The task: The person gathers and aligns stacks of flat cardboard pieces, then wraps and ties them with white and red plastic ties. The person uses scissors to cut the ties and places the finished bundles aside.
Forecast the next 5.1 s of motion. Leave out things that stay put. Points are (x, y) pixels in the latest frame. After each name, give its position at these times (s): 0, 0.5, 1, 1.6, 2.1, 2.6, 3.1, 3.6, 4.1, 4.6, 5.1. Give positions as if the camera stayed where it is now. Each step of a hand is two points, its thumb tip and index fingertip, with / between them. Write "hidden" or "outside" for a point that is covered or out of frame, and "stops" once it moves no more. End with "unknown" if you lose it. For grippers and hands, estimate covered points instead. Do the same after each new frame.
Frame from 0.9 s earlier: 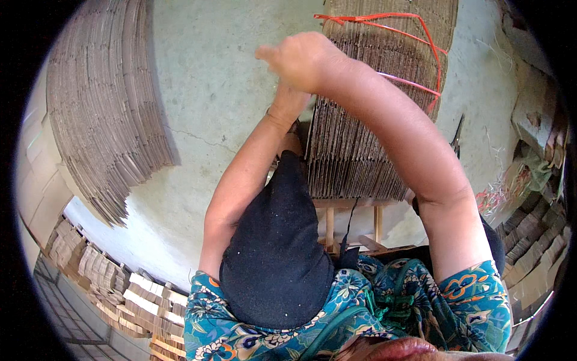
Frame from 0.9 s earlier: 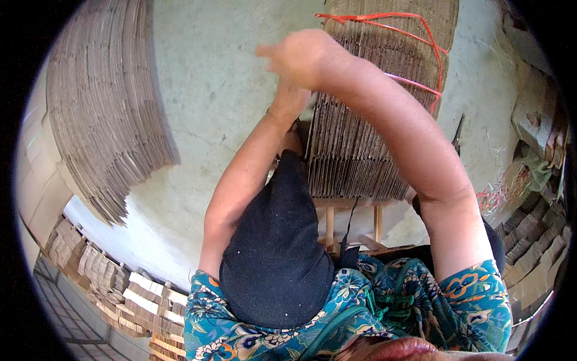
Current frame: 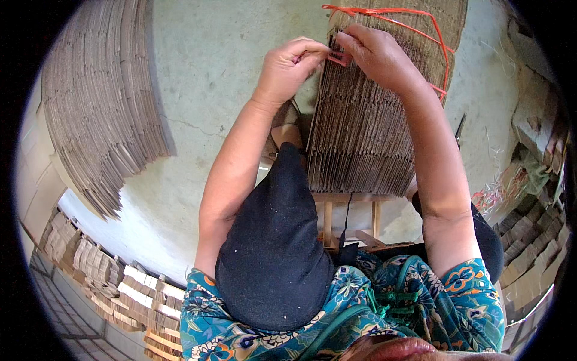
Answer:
bundle of flat brown cardboard: (377, 88) (377, 88) (377, 88) (379, 99) (393, 62) stops
pink plastic tie: (339, 58) (425, 82) (440, 91) (429, 86) (420, 83) (405, 79) (413, 82) (421, 84) (408, 79) (410, 80) (379, 73)
left hand: (321, 55)/(325, 48) (316, 53)/(311, 53) (309, 42)/(314, 51) (328, 60)/(323, 60) (331, 57)/(327, 59) (317, 62)/(316, 67) (324, 49)/(322, 47) (330, 63)/(333, 57) (332, 61)/(331, 58) (326, 63)/(326, 59) (310, 56)/(307, 52)
right hand: (339, 38)/(344, 42) (346, 48)/(348, 45) (326, 55)/(334, 56) (331, 58)/(339, 54) (361, 60)/(362, 52) (333, 57)/(332, 56) (333, 60)/(333, 55) (344, 63)/(338, 57) (340, 57)/(344, 56) (344, 59)/(348, 60) (442, 84)/(444, 85)

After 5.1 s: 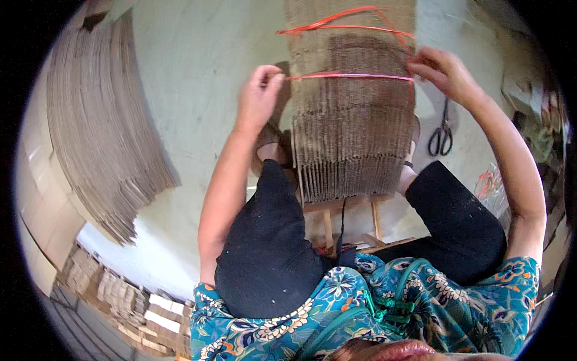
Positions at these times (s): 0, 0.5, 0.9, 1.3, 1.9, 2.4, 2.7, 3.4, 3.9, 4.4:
bundle of flat brown cardboard: (352, 77) (352, 77) (352, 77) (352, 77) (352, 77) (352, 77) (352, 77) (352, 77) (352, 77) (359, 61)
loose length of red plastic tie: (371, 9) (389, 31) (357, 42) (356, 71) (292, 58) (285, 53) (318, 69) (505, 99) (478, 25) (478, 25)
black-handled scissors: (444, 126) (436, 129) (458, 119) (421, 42) (335, 31) (355, 24) (452, 88) (439, 106) stops
left hand: (281, 74)/(278, 71) (311, 30)/(313, 14) outside/(278, 1) (291, 67)/(284, 64) (260, 63)/(257, 64) (236, 57)/(240, 61) (261, 30)/(272, 35) (508, 64)/(501, 54) (339, 7)/outside (299, 72)/(282, 56)
right hand: (414, 71)/(418, 71) (431, 146)/(441, 143) (443, 127)/(454, 114) (420, 79)/(428, 36) (356, 54)/(337, 15) (365, 52)/(366, 15) (444, 95)/(456, 88) (533, 110)/(521, 87) (453, 62)/(452, 61) (386, 60)/(376, 76)

